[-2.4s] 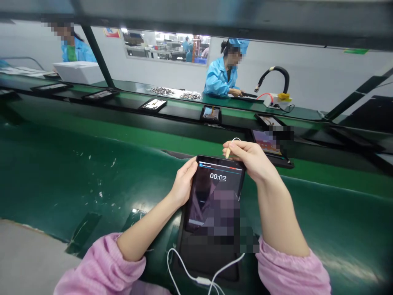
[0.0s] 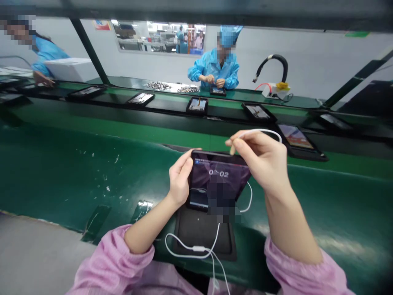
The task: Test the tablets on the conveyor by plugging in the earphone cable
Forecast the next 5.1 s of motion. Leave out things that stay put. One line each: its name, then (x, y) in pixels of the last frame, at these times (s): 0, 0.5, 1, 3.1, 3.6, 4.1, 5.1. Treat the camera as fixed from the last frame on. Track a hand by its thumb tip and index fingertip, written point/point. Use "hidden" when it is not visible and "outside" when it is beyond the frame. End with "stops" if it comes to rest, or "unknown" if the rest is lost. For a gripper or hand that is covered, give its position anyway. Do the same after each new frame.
black tablet: (217, 184) (204, 183) (207, 189) stops
white earphone cable: (198, 248) (299, 192) (294, 235) hidden hidden (269, 219) (267, 224)
left hand: (191, 159)/(196, 152) (187, 146)/(191, 146) (197, 159)/(189, 144) (202, 203)/(193, 175) (201, 195)/(189, 172) (212, 208)/(193, 172) (206, 201)/(193, 173)
right hand: (232, 139)/(233, 146) (289, 220)/(281, 211) outside unknown

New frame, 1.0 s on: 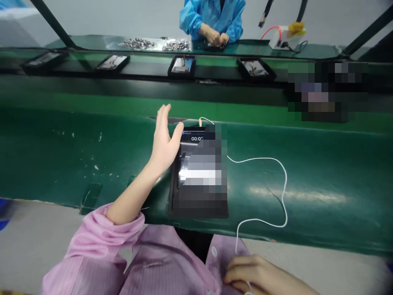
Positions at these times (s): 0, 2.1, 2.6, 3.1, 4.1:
white earphone cable: (284, 193) hidden hidden (260, 180) (258, 185)
left hand: (184, 127)/(174, 110) (194, 172)/(183, 146) (192, 164)/(180, 143) (204, 176)/(184, 142) (198, 170)/(183, 144)

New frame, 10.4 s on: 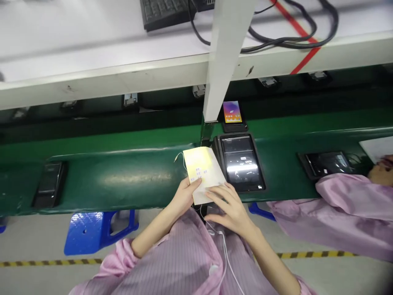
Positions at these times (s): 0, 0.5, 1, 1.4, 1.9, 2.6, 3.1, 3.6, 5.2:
white earphone cable: (212, 231) (206, 232) (204, 231) (200, 231) (199, 233) (203, 234) (207, 232) (197, 226) (79, 234)
yellow sticker sheet: (204, 174) (191, 187) (188, 190) (185, 189) (180, 191) (184, 195) (184, 191) (172, 194) (38, 258)
left hand: (205, 179)/(207, 175) (197, 187)/(197, 181) (194, 189)/(194, 184) (191, 189)/(190, 182) (186, 192)/(187, 185) (190, 195)/(190, 186) (192, 195)/(188, 186) (171, 193)/(174, 188) (39, 259)/(45, 260)
right hand: (207, 208)/(205, 193) (202, 185)/(198, 180) (201, 187)/(197, 186) (196, 189)/(196, 190) (192, 191)/(192, 192) (195, 194)/(194, 191) (197, 191)/(195, 192) (180, 184)/(184, 188) unknown

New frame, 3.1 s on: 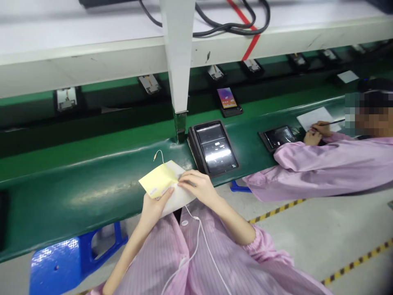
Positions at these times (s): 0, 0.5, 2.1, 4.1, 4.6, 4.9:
black tablet: outside outside hidden hidden (250, 145) (254, 143)
black foam tray: outside outside hidden hidden (252, 160) (257, 159)
white earphone cable: (195, 218) (185, 216) (47, 274) (290, 179) stops
yellow sticker sheet: (167, 186) (168, 188) outside hidden hidden hidden
left hand: (176, 188)/(171, 181) (154, 192)/(157, 187) outside unknown
right hand: (179, 183)/(179, 184) (162, 180)/(166, 183) unknown

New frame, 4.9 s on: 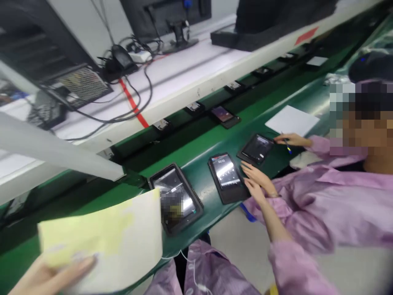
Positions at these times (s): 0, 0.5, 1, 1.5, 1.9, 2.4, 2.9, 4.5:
white earphone cable: (181, 256) (181, 256) (181, 256) (181, 256) (181, 256) (135, 273) (93, 290) outside
yellow sticker sheet: hidden (152, 70) (156, 86) (160, 84) stops
right hand: (244, 179)/(246, 177) (240, 219)/(237, 214) (234, 217)/(231, 214) (227, 200)/(228, 198) (231, 181)/(233, 180) (220, 188)/(222, 182) (84, 264)/(99, 260) (76, 278)/(87, 268)

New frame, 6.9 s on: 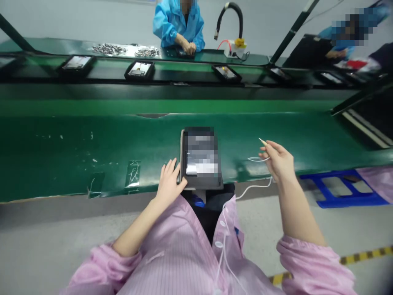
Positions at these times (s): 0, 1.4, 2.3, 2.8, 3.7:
white earphone cable: (261, 176) (229, 153) (230, 156) (234, 159) (251, 184)
left hand: (181, 178)/(182, 164) (197, 186)/(183, 157) unknown
right hand: (262, 145)/(262, 144) (199, 128)/(201, 129) (197, 130)/(199, 131) (210, 131)/(204, 125) (250, 231)/(245, 235)

